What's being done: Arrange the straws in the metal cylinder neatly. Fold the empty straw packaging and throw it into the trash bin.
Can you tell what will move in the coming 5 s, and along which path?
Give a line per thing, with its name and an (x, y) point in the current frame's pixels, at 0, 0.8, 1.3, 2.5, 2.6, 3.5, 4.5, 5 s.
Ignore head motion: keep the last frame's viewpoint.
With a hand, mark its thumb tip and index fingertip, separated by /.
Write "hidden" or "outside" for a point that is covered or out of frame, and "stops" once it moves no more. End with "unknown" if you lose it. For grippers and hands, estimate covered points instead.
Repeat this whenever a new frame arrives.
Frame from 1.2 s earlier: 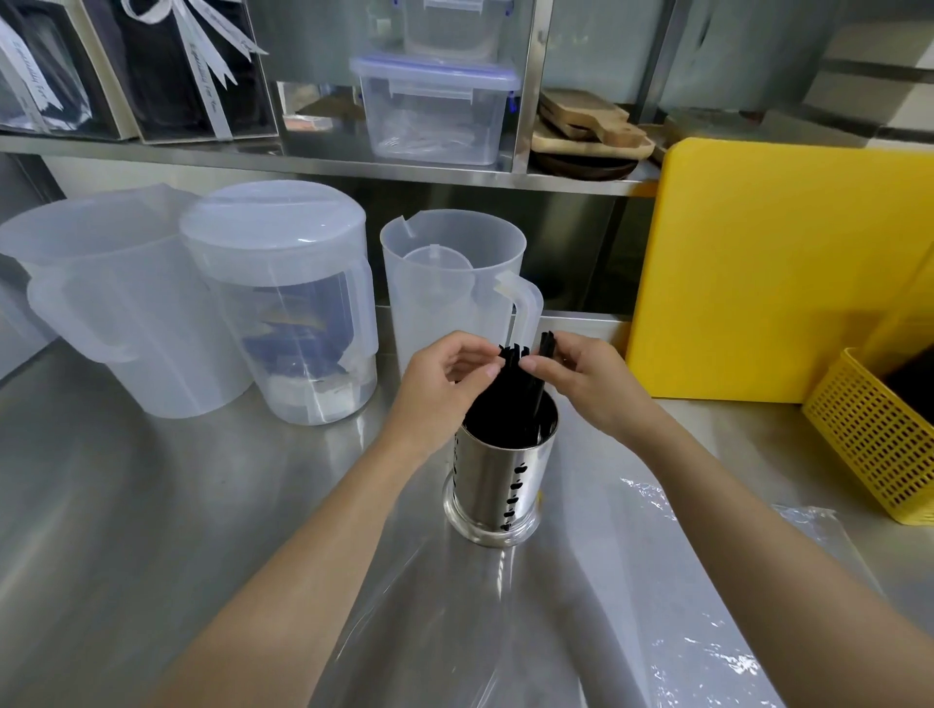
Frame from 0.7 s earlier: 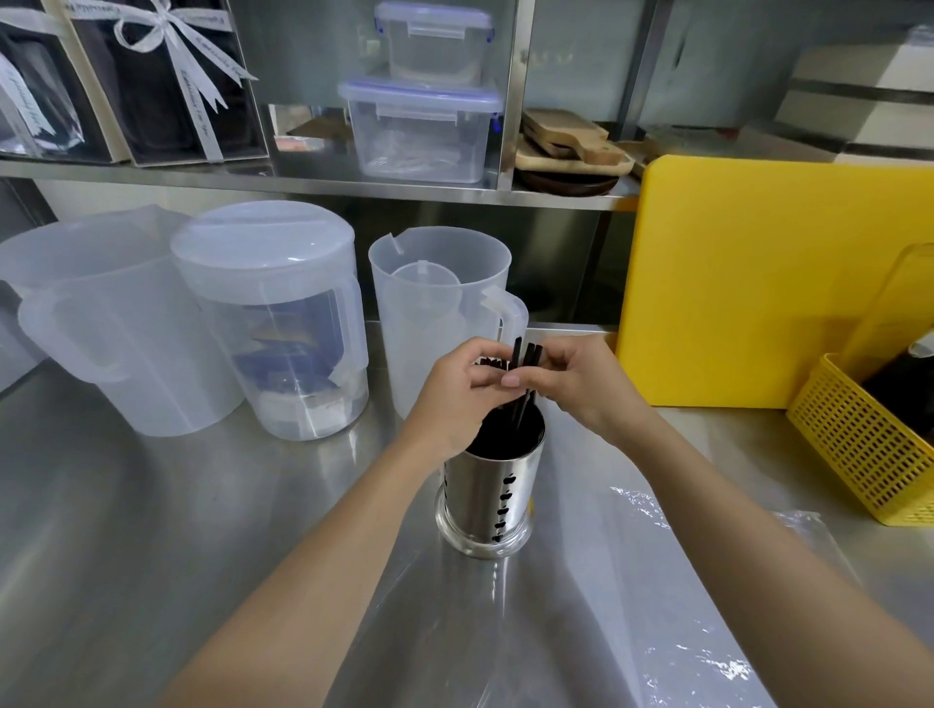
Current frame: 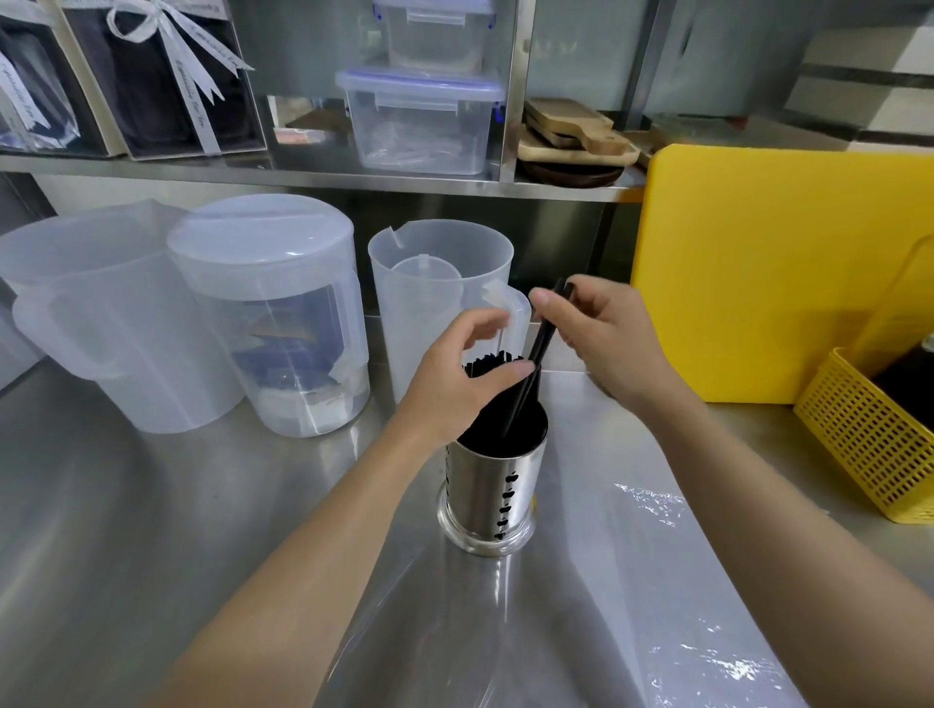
small bunch of black straws: (537, 350) (506, 361) (532, 385) hidden hidden hidden hidden hidden
clear plastic straw packaging: (708, 613) (708, 613) (708, 613) outside outside outside outside outside
left hand: (531, 359)/(513, 316) (489, 336)/(502, 343) (499, 377)/(484, 385) (729, 696)/(677, 594) (719, 695)/(644, 569) (665, 629)/(691, 637) (785, 622)/(757, 572) (791, 707)/(750, 684)
right hand: (529, 289)/(547, 326) (502, 372)/(489, 335) (501, 379)/(524, 396) (877, 683)/(905, 685) (887, 701)/outside outside outside (876, 687)/(904, 692)

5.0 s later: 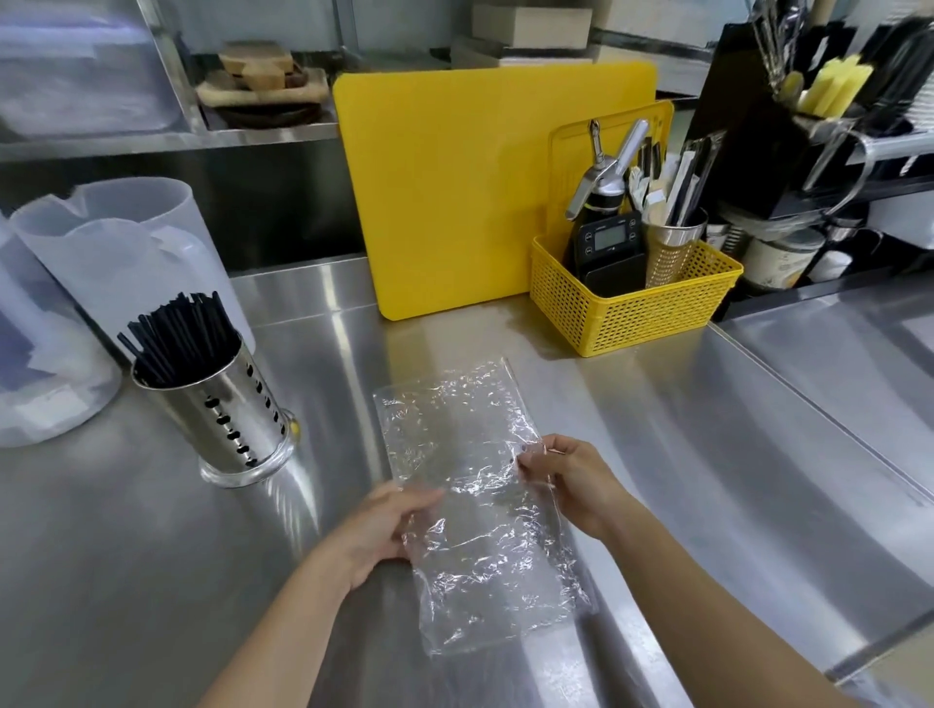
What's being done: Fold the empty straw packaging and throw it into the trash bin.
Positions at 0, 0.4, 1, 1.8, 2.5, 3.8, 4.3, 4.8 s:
clear plastic straw packaging: (474, 504) (474, 505) (474, 524) (418, 569) (627, 573) outside (898, 688) (813, 702)
left hand: (454, 497)/(443, 496) (421, 478)/(405, 471) (424, 483)/(411, 437) (373, 548)/(382, 505) (564, 580)/(532, 514) outside (856, 701)/(864, 689) outside/(783, 698)
right hand: (518, 464)/(527, 459) (535, 483)/(523, 469) (544, 482)/(533, 458) (510, 538)/(491, 512) (664, 585)/(654, 544) outside (909, 698)/(926, 700) (821, 693)/(808, 684)

